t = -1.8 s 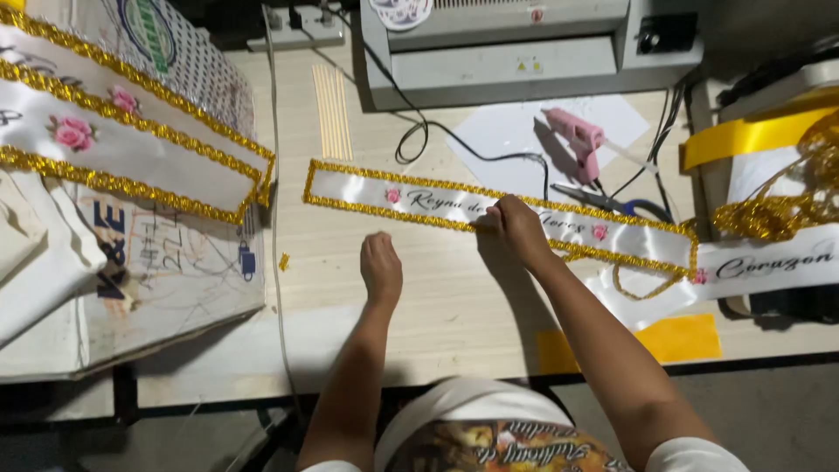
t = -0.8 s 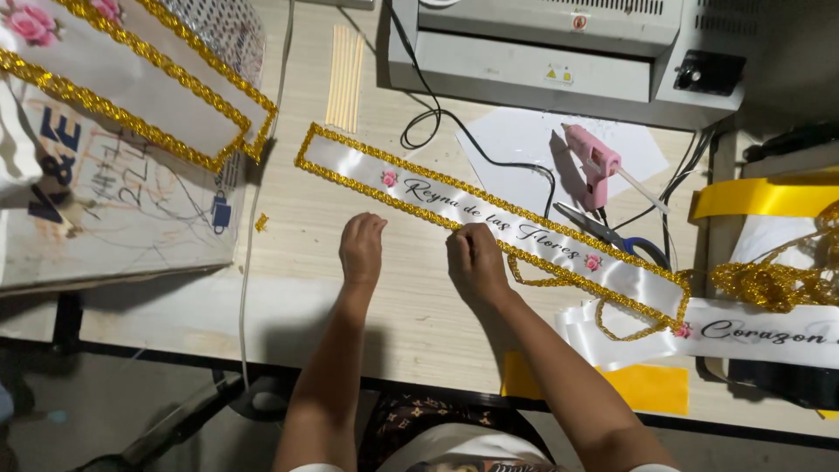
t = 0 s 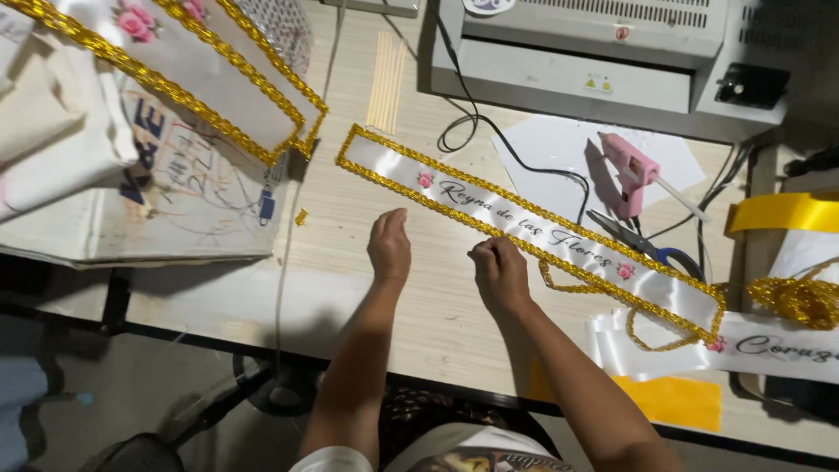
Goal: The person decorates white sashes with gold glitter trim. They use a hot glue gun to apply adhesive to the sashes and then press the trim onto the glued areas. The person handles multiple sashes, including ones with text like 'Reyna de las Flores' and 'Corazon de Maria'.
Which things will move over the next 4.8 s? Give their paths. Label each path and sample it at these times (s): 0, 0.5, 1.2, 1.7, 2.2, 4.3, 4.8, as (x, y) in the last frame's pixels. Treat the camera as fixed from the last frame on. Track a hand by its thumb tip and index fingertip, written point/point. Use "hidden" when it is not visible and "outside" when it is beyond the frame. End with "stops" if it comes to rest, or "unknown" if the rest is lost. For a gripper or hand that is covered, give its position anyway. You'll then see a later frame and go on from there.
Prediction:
gold-trimmed 'Reyna de las Flores' sash: (527, 226) (527, 226) (527, 226) (527, 226) (511, 235) (378, 74) outside
left hand: (401, 220)/(403, 211) (416, 219)/(435, 211) (421, 250)/(415, 247) (373, 207)/(375, 205) (328, 182)/(334, 180) unknown
right hand: (482, 249)/(484, 250) (438, 219)/(438, 209) (449, 222)/(447, 237) (400, 295)/(401, 299) (473, 258)/(473, 260) (570, 194)/(594, 145) (421, 73)/(402, 19)

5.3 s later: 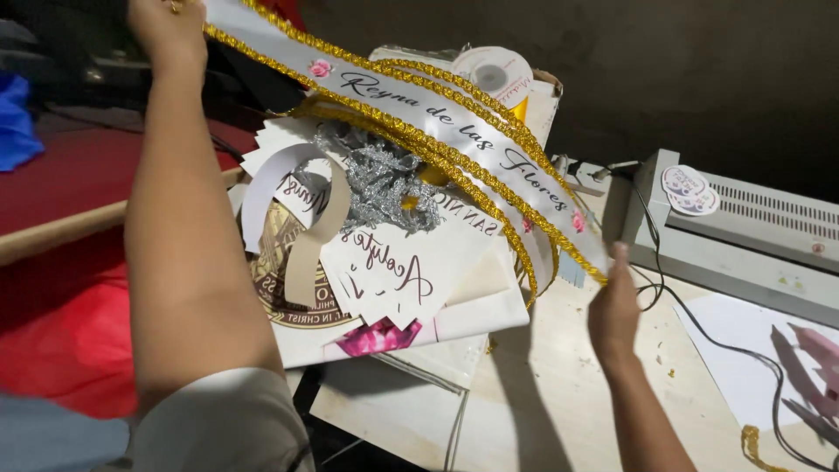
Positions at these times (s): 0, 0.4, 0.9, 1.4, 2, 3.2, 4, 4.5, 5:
gold-trimmed 'Reyna de las Flores' sash: (443, 121) (457, 117) (473, 168) stops
left hand: (200, 2)/outside (211, 39)/(200, 23) unknown
right hand: (613, 280)/(620, 247) (554, 288)/(579, 256) (546, 311)/(569, 282) (683, 395)/(689, 399) outside outside outside outside outside

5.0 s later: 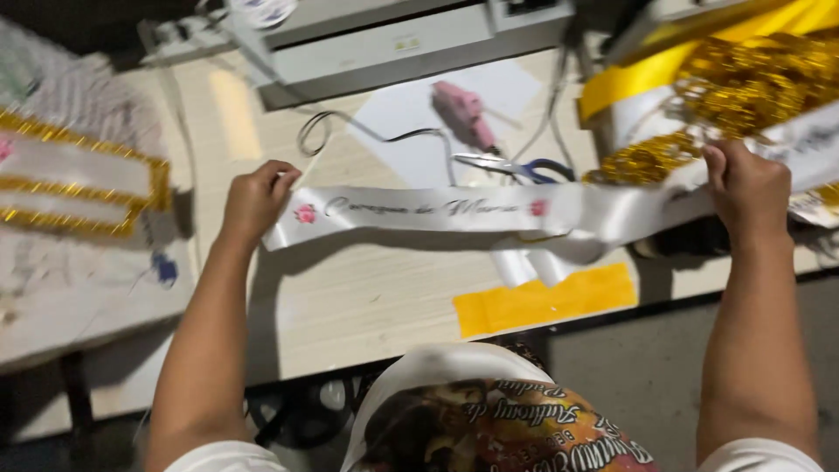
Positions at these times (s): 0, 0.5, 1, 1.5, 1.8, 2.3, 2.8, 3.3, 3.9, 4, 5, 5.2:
white 'Corazon de Maria' sash: (426, 207) (322, 235) (365, 232) (385, 213) (392, 206) (395, 192) (395, 192) (395, 192) (395, 192) (395, 192) (411, 209) (401, 205)
translucent glue stick: (315, 157) (315, 157) (315, 157) (315, 157) (315, 157) (315, 157) (312, 156) (251, 157) (243, 154) (252, 147) (245, 147) (245, 147)
left hand: (297, 175)/(293, 171) (261, 199)/(251, 201) (272, 205)/(264, 206) (309, 203)/(299, 195) (371, 194)/(378, 183) (357, 170)/(365, 156) (318, 172)/(316, 159) (272, 181)/(270, 168) (257, 164)/(254, 150) (251, 169)/(250, 156) (342, 195)/(345, 189) (429, 208)/(432, 193)
right hand: (710, 153)/(716, 160) (454, 249)/(460, 216) (532, 221)/(537, 212) (561, 183)/(574, 159) (555, 173)/(574, 153) (448, 185)/(448, 176) (341, 165)/(334, 149) (283, 173)/(276, 171) (311, 151)/(301, 153) (343, 163)/(342, 158) (562, 176)/(560, 167) (529, 187)/(518, 166)

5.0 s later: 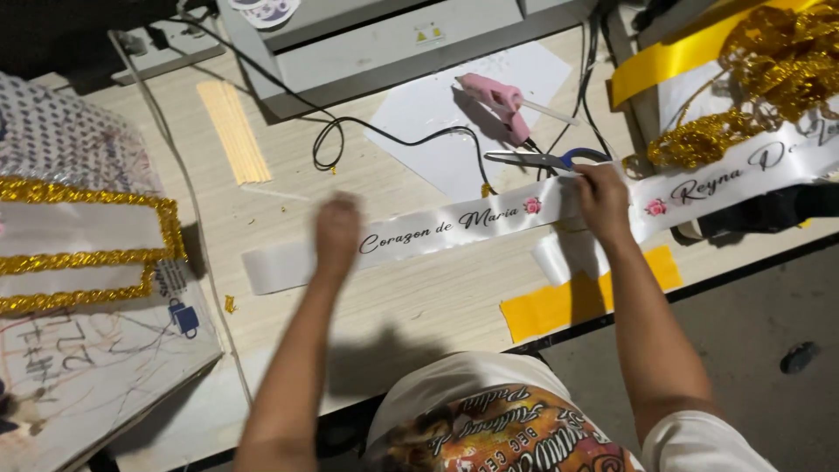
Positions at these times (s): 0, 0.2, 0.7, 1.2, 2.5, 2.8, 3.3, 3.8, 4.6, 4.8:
gold glitter trim strand: (577, 229) (577, 229) (577, 229) (577, 229) (645, 249) (664, 246) (667, 206) (646, 233) (505, 236) (512, 210)
left hand: (352, 212)/(354, 204) (448, 219)/(450, 203) (460, 209)/(464, 196) (480, 198)/(485, 183) (631, 284)/(634, 263) (668, 258)/(670, 221) (660, 211)/(658, 206) (544, 262)/(546, 252) (502, 240)/(486, 241) (517, 219)/(498, 197)
right hand: (583, 178)/(581, 169) (553, 191)/(542, 171) (546, 154)/(548, 146) (525, 206)/(521, 182) (674, 258)/(660, 253) (689, 245)/(674, 244) (677, 213)/(671, 195) (751, 203)/(740, 202) (520, 220)/(531, 219) (518, 230)/(520, 225)

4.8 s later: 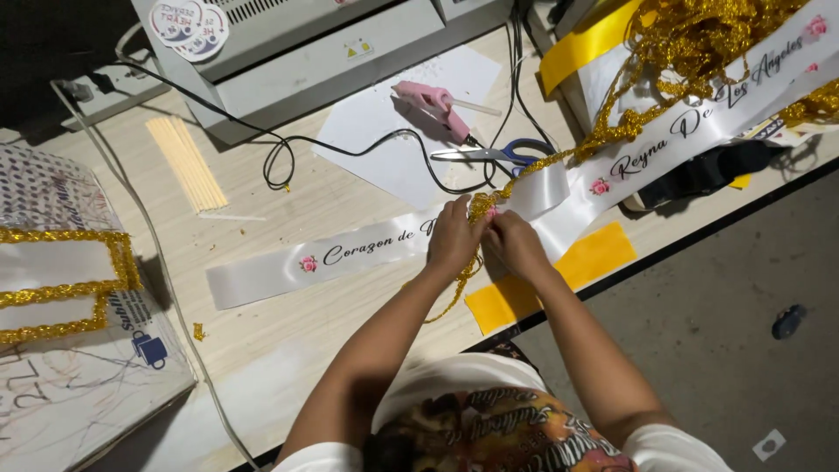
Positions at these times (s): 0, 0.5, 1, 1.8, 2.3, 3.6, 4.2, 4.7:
gold glitter trim strand: (480, 212) (504, 209) (477, 240) (422, 237) (445, 246) (398, 261) (394, 261) (448, 255)
left hand: (487, 220)/(467, 201) (474, 212)/(473, 203) (371, 244)/(370, 218) (274, 264)/(227, 253) (264, 293)/(227, 287) (310, 282)/(298, 271) (303, 282)/(289, 272) (300, 257)/(303, 251)
right hand: (490, 231)/(492, 226) (542, 213)/(536, 200) (639, 197)/(639, 184) (537, 225)/(537, 229) (598, 197)/(594, 192) (272, 219)/(275, 219) (310, 234)/(317, 234) (351, 203)/(353, 210)

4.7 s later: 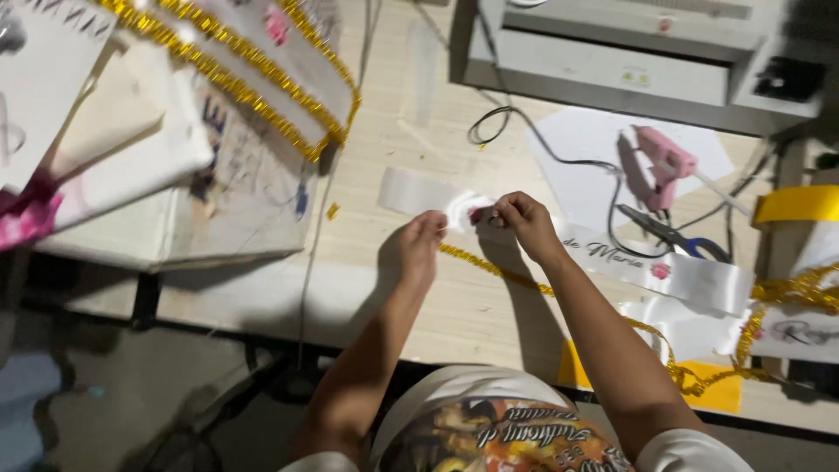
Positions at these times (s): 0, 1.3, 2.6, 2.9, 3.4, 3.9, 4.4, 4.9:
pink hot glue gun: (667, 160) (667, 160) (680, 168) (683, 163) (710, 164) outside (763, 129) (598, 157)
left hand: (434, 220)/(437, 217) (515, 167)/(516, 169) (621, 185)/(624, 186) (648, 197)/(645, 190) (619, 176)/(614, 174) (568, 203)/(573, 184) (544, 188)/(544, 173) (473, 166)/(478, 158)
right hand: (503, 203)/(499, 210) (705, 201)/(704, 201) (700, 200)/(703, 192) (672, 193)/(687, 176) (687, 189)/(685, 189) (781, 125)/(821, 95) (724, 154)/(727, 135) (612, 176)/(608, 161)

